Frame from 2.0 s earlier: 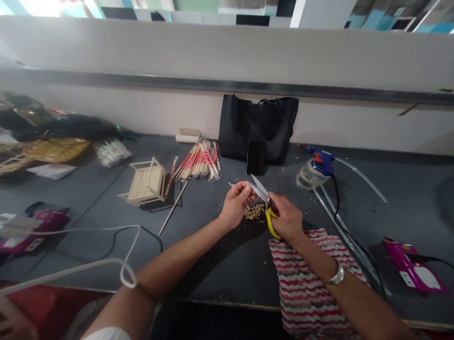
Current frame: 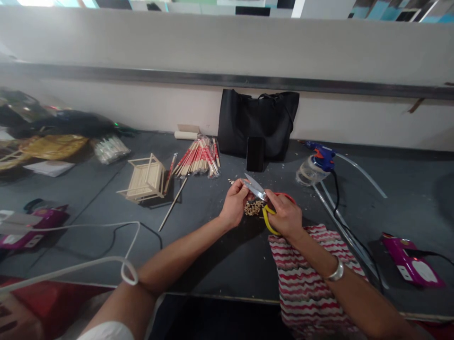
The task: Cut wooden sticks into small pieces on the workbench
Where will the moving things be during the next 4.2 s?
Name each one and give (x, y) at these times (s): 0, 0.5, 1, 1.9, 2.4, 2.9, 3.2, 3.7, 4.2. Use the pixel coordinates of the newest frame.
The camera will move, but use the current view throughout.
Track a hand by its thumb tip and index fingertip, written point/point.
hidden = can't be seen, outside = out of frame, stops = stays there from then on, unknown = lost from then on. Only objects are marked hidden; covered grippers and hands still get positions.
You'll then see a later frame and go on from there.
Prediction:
scissors with yellow and red handles: (266, 198) (266, 198) (266, 198) (270, 196) (272, 195) stops
left hand: (254, 181)/(249, 187) (254, 182)/(249, 187) (255, 183)/(249, 187) (253, 179)/(248, 187) (234, 174)/(235, 178) (227, 179)/(230, 181) (234, 180)/(235, 179) (233, 183)/(238, 185) (232, 185)/(237, 185)
right hand: (269, 206)/(262, 191) (269, 204)/(262, 190) (271, 203)/(264, 190) (273, 201)/(267, 188) (273, 200)/(268, 187) stops

